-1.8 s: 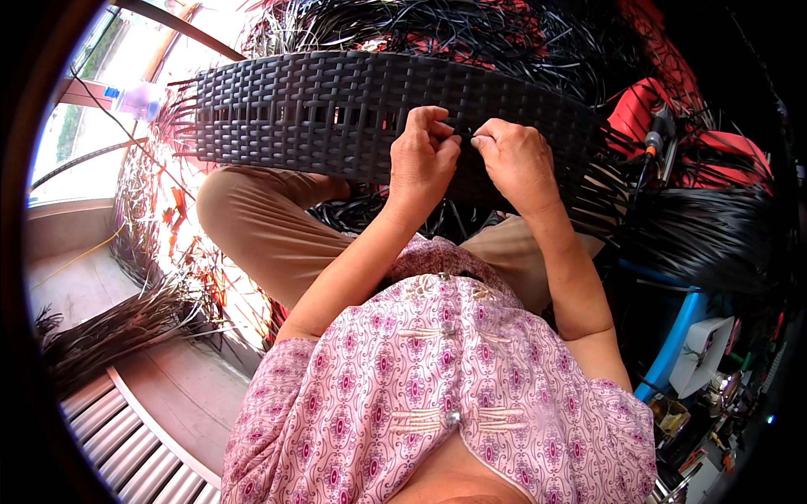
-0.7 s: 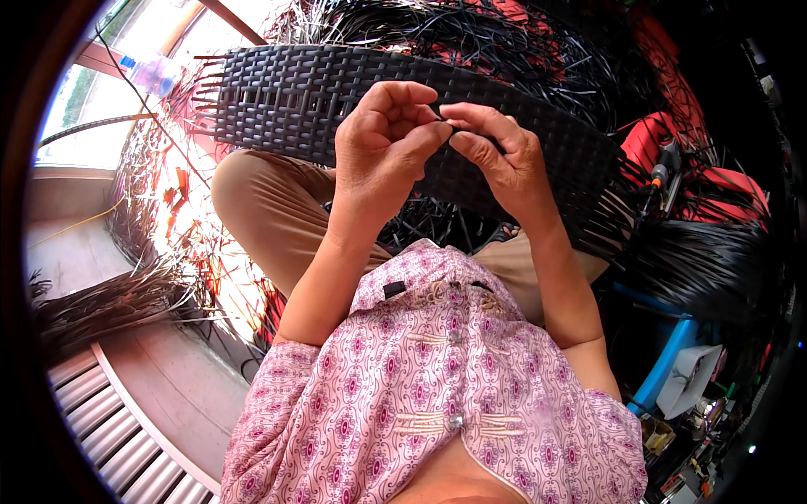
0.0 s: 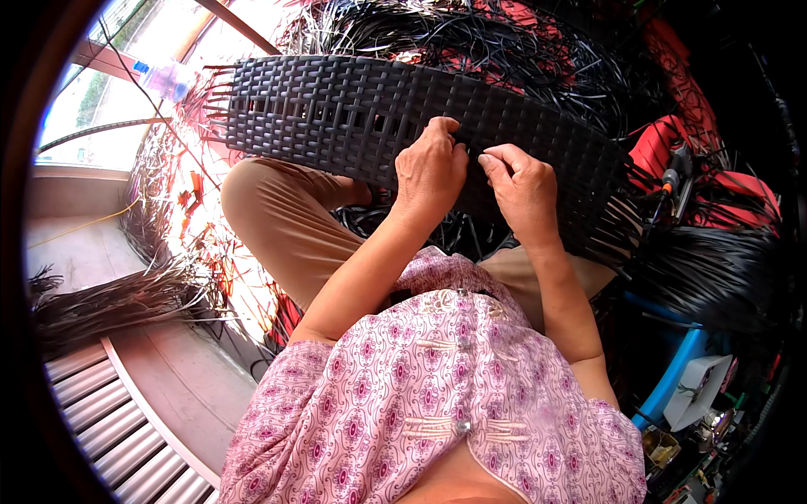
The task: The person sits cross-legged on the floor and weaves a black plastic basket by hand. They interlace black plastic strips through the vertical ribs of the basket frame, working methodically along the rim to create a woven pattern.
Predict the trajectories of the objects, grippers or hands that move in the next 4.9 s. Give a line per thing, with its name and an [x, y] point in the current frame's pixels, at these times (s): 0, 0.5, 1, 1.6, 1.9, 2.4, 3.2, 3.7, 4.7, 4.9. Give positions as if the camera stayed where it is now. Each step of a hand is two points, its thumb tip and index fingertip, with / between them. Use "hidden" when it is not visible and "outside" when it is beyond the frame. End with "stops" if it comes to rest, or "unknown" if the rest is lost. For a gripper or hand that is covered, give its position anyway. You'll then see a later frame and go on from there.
black plastic weaving strip: [474, 151] [477, 150] [476, 150] [476, 152] [465, 150] [460, 145] [416, 132] [457, 139] [431, 135] [429, 136]
left hand: [460, 146]/[450, 125] [461, 142]/[452, 121] [462, 145]/[453, 124] [457, 141]/[452, 123] [451, 142]/[449, 123] [451, 143]/[444, 125] [383, 115]/[372, 100] [411, 126]/[406, 107] [417, 130]/[411, 114] [417, 129]/[411, 115]
right hand: [484, 157]/[489, 156] [484, 153]/[490, 155] [486, 153]/[490, 155] [486, 152]/[490, 155] [474, 153]/[479, 155] [467, 144]/[477, 152] [447, 140]/[452, 113] [470, 124]/[463, 123] [443, 137]/[447, 140] [439, 137]/[445, 139]

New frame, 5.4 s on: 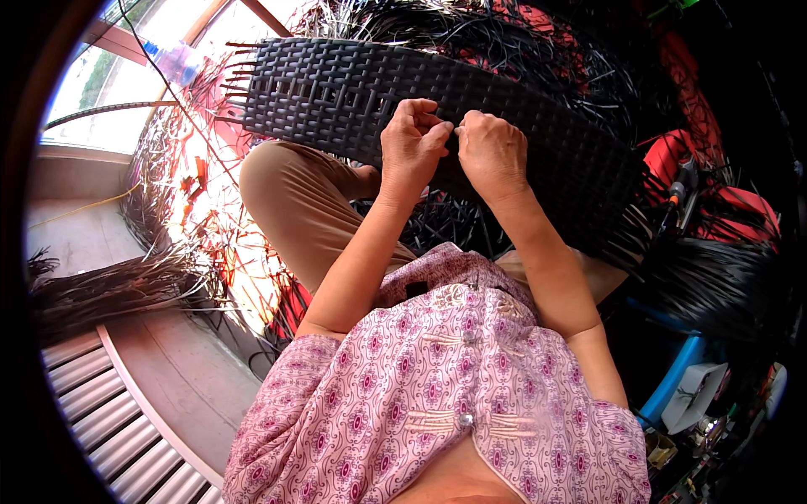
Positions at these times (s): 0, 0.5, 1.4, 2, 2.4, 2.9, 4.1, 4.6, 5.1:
black plastic weaving strip: [455, 129] [451, 131] [458, 127] [434, 126] [415, 115] [412, 111] [432, 122] [427, 119] [423, 120]
left hand: [448, 123]/[435, 107] [441, 128]/[438, 112] [446, 125]/[445, 117] [412, 116]/[405, 117] [378, 103]/[372, 105] [399, 97]/[396, 95] [417, 113]/[416, 103] [417, 116]/[413, 105] [400, 110]/[396, 102]
right hand: [460, 129]/[470, 130] [460, 131]/[466, 131] [466, 129]/[468, 125] [455, 156]/[454, 124] [450, 117]/[451, 96] [427, 114]/[423, 109] [444, 125]/[445, 125] [433, 121]/[439, 126] [429, 132]/[434, 116]

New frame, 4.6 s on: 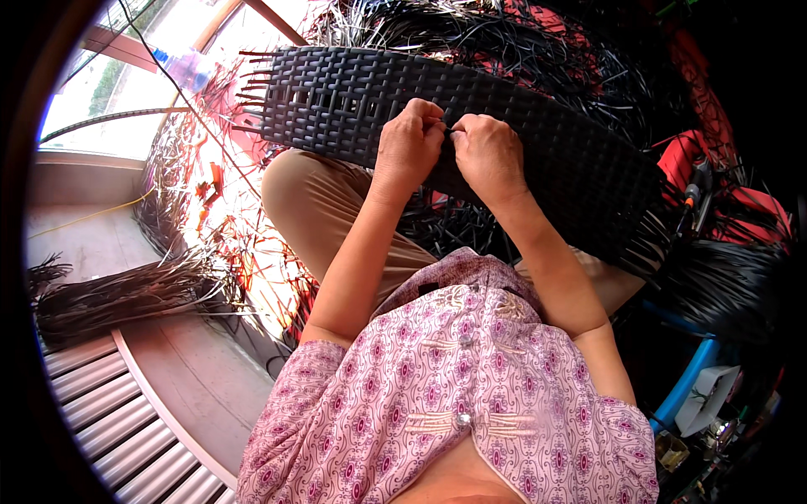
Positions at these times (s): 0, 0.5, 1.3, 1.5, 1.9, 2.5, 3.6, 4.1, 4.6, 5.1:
black plastic weaving strip: [449, 129] [445, 130] [412, 99] [438, 120] [437, 124] [418, 117] [416, 111] [414, 124] [413, 117] [414, 114]
left hand: [438, 125]/[435, 114] [422, 119]/[417, 111] [387, 98]/[379, 96] [411, 120]/[398, 111] [414, 115]/[406, 108] [404, 115]/[402, 108] [407, 111]/[399, 105] [408, 128]/[398, 122] [403, 121]/[406, 110] [404, 118]/[399, 115]
right hand: [455, 131]/[461, 135] [451, 142]/[456, 126] [430, 99]/[424, 101] [446, 108]/[441, 111] [442, 112]/[442, 116] [429, 117]/[435, 122] [423, 114]/[434, 117] [421, 118]/[429, 122] [423, 114]/[429, 118] [422, 129]/[421, 110]

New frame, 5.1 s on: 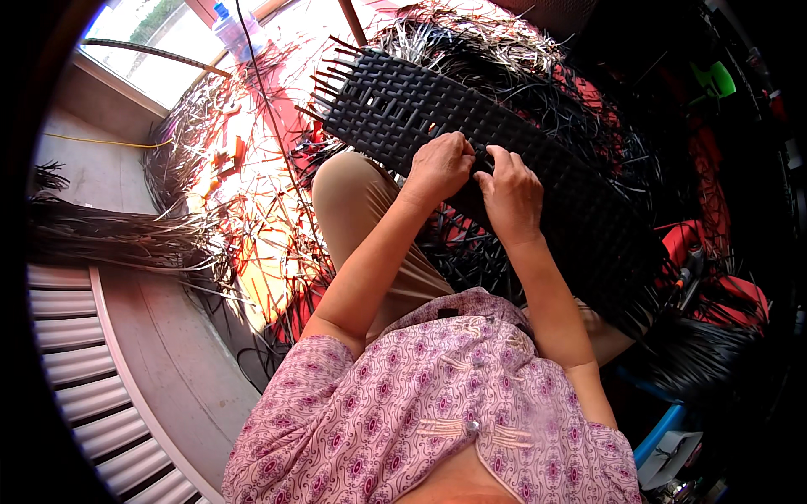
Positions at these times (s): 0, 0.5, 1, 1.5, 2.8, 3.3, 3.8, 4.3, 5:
black plastic weaving strip: [480, 157] [471, 159] [472, 154] [460, 136] [484, 155] [474, 153] [470, 152] [465, 144] [449, 141]
left hand: [469, 158]/[464, 154] [455, 143]/[453, 143] [441, 130]/[442, 120] [444, 121]/[441, 111] [448, 139]/[450, 133] [458, 144]/[452, 133] [455, 140]/[455, 131] [453, 139]/[454, 133] [441, 139]/[441, 134]
right hand: [485, 173]/[491, 156] [482, 180]/[490, 168] [487, 179]/[505, 156] [480, 157]/[489, 136] [504, 133]/[497, 131] [486, 142]/[481, 143] [478, 144]/[477, 150] [474, 147]/[477, 153] [461, 144]/[464, 147]

